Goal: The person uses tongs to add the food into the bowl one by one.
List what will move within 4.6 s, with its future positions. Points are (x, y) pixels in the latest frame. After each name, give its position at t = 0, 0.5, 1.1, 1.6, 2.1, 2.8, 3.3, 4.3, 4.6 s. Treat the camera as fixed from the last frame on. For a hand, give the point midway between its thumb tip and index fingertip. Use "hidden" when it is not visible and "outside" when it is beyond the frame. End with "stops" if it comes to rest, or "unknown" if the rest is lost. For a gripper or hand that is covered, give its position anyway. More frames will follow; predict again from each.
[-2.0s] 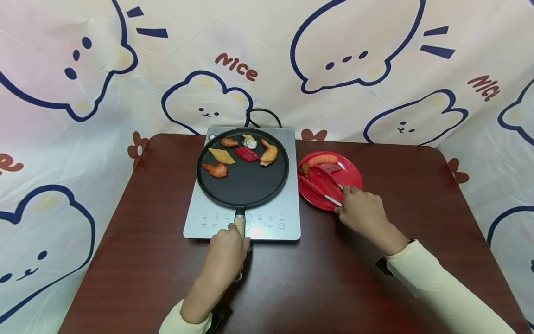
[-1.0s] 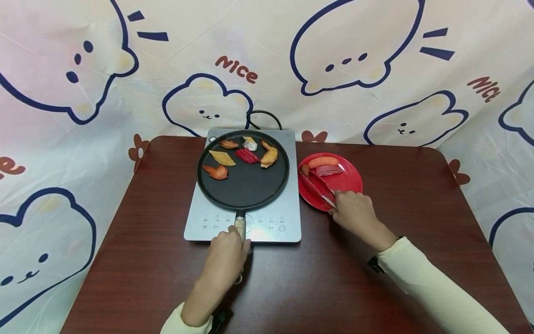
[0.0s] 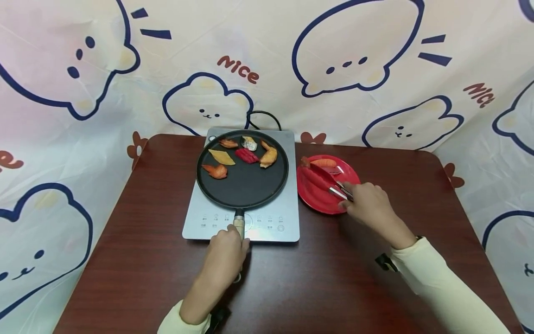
red kitchen tongs: (332, 185) (297, 175) (271, 173) (267, 172) (267, 173) (272, 177) (302, 167) (355, 176) (359, 178)
brown chicken drumstick: (307, 164) (267, 161) (242, 168) stops
right hand: (335, 199) (304, 186) (279, 179) (275, 177) (275, 177) (277, 181) (308, 174) (362, 178) (366, 178)

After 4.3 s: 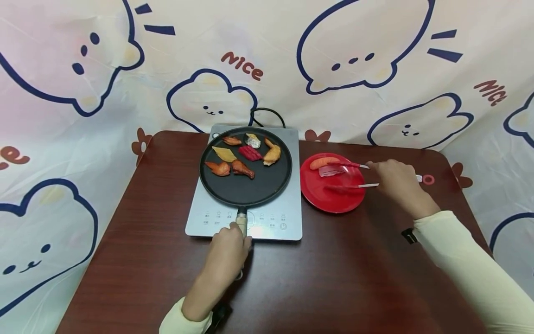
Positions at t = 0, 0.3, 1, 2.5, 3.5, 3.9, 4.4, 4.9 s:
red kitchen tongs: (360, 175) (364, 177) (356, 183) (355, 185) (338, 176) (326, 170) (310, 168) (299, 168)
pink striped meat slice: (332, 171) (331, 177) (332, 177) (329, 175) (308, 166) (293, 161) (278, 162) (269, 167)
right hand: (367, 177) (370, 177) (363, 190) (360, 193) (342, 182) (331, 174) (318, 172) (307, 170)

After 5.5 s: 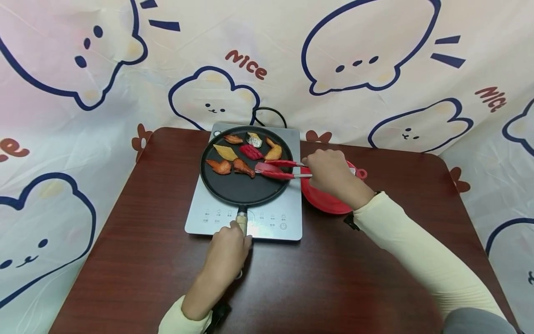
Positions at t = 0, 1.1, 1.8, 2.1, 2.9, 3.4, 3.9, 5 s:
red kitchen tongs: (295, 170) (315, 162) (354, 166) (352, 168) (353, 174) (351, 176) (348, 173) (291, 177)
orange sausage: (326, 165) (326, 165) (326, 165) (326, 165) (327, 171) (324, 171) (319, 166) (258, 174)
right hand: (302, 171) (322, 168) (360, 170) (357, 170) (355, 178) (355, 181) (352, 178) (298, 178)

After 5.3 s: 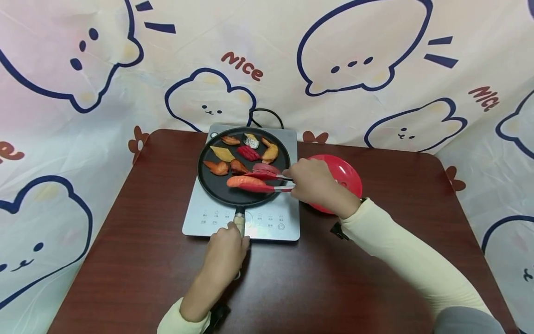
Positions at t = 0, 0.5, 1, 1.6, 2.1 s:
red kitchen tongs: (276, 183) (270, 186) (270, 187) (284, 171) (339, 184)
right hand: (283, 185) (277, 188) (277, 189) (290, 177) (339, 197)

